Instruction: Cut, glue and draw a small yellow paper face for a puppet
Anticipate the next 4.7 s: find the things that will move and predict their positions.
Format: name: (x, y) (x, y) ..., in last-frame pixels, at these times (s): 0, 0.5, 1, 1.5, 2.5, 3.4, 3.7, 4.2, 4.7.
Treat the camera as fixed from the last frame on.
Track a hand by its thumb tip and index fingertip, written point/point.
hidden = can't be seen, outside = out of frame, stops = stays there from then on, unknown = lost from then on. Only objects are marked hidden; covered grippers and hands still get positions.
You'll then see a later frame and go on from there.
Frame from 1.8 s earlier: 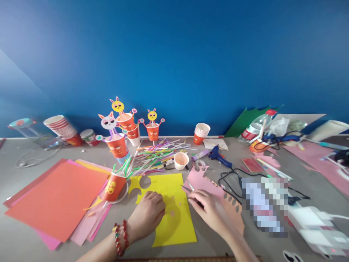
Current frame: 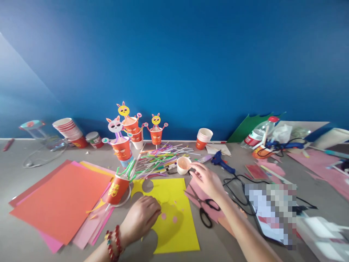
white glue stick: (205, 159) (205, 159) (203, 156) (202, 153) (168, 208) (190, 198) (194, 203) (192, 207) (189, 209)
purple glue stick cap: hidden hidden hidden (195, 149) (225, 175) (218, 179) stops
small pink paper cutout: (175, 219) (175, 219) (175, 219) (175, 219) (175, 219) hidden hidden (174, 198) (180, 199)
left hand: (159, 210)/(160, 214) (160, 200)/(164, 192) (161, 201)/(165, 193) (162, 197)/(166, 185) (171, 212)/(169, 213) (177, 215)/(177, 211) (174, 217)/(176, 217) (172, 197)/(173, 197) (175, 201)/(182, 201)
right hand: (193, 172)/(188, 168) (198, 170)/(194, 161) (204, 159)/(199, 160) (204, 156)/(199, 150) (218, 172)/(224, 175) (191, 201)/(187, 206) (195, 206)/(192, 210) (192, 212)/(189, 208) (190, 213)/(186, 209)

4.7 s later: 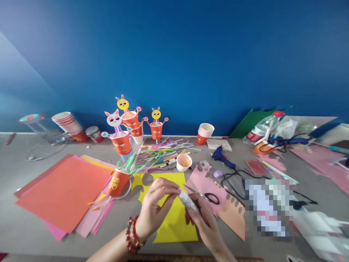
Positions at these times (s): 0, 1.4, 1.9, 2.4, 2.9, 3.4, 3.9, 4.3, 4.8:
small pink paper cutout: (179, 193) (179, 195) (178, 194) (177, 192) (176, 191) (175, 191) (176, 192) (176, 190) (172, 189)
left hand: (175, 194)/(182, 194) (176, 226)/(181, 195) (174, 225)/(179, 193) (174, 221)/(179, 193) (172, 222)/(177, 192) (172, 221)/(176, 191) (173, 221)/(177, 191) (173, 219)/(177, 191) (169, 196)/(174, 191)

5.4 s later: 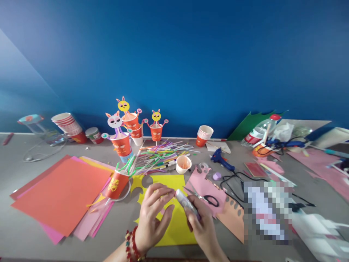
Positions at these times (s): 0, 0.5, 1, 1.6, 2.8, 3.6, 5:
white glue stick: (187, 203) (186, 204) (185, 202) (184, 202) (182, 205) (196, 203) (177, 207)
small pink paper cutout: (174, 192) (174, 191) (172, 191) (171, 191) (168, 193) (161, 192) (161, 189)
left hand: (169, 204)/(177, 193) (168, 202)/(178, 192) (168, 196)/(176, 192) (168, 193)/(175, 192) (166, 192)/(168, 197) (157, 192)/(161, 193) (160, 191)/(162, 190)
right hand: (185, 205)/(185, 211) (186, 206)/(186, 211) (184, 205)/(184, 210) (183, 206)/(183, 211) (183, 208)/(184, 213) (195, 208)/(192, 196) (175, 191)/(166, 192)

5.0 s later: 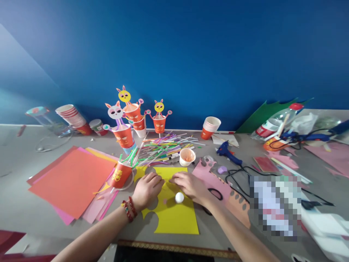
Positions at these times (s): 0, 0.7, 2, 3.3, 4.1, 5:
small pink paper cutout: (165, 202) (165, 202) (165, 202) (165, 202) (164, 201) (166, 188)
left hand: (163, 183)/(164, 182) (163, 181)/(164, 181) (163, 181)/(164, 181) (162, 193)/(166, 180) (165, 199)/(165, 199) (164, 189)/(169, 182)
right hand: (178, 183)/(169, 183) (172, 184)/(166, 184) (175, 184)/(167, 184) (176, 184)/(167, 184) (187, 188)/(173, 184) (176, 209)/(176, 209)

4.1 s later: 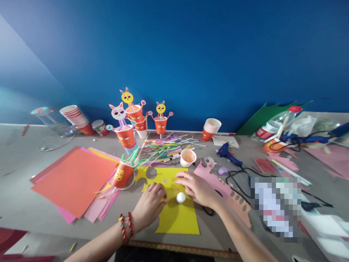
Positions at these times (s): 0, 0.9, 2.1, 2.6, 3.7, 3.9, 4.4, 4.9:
small pink paper cutout: (165, 201) (168, 187) (175, 198) stops
left hand: (166, 199)/(166, 199) (166, 189)/(171, 182) (161, 211)/(168, 194) (167, 212)/(171, 194) unknown
right hand: (188, 188)/(174, 184) (177, 208)/(177, 209) (179, 208)/(178, 209) (178, 206)/(180, 212) (177, 206)/(177, 208) (178, 206)/(179, 210) stops

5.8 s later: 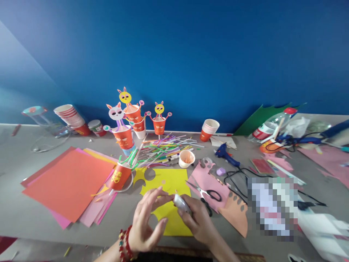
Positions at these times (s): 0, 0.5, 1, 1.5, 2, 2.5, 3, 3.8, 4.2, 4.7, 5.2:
white glue stick: (182, 205) (182, 203) (182, 206) (183, 203) (182, 202) (182, 203) (187, 199) (179, 207) stops
small pink paper cutout: (173, 196) (173, 195) (175, 197) (175, 198) (174, 197) (173, 197) (168, 193) (169, 192) (172, 194) (174, 183) (169, 182)
left hand: (164, 218)/(160, 191) (163, 206)/(163, 191) (165, 207)/(164, 191) (165, 207)/(164, 191) (169, 202)/(174, 200) (168, 201)/(175, 201) (165, 190)/(164, 196) (168, 189)/(167, 193) (172, 192)/(170, 196) (163, 189)/(168, 187) (163, 198)/(168, 189)
right hand: (178, 207)/(181, 212) (179, 206)/(183, 212) (178, 208)/(179, 213) (180, 206)/(182, 212) (180, 207)/(182, 212) (178, 206)/(183, 212) (184, 200)/(180, 191) (189, 198)/(185, 189) (177, 193)/(172, 197) (176, 183)/(177, 185) (172, 180)/(171, 181)

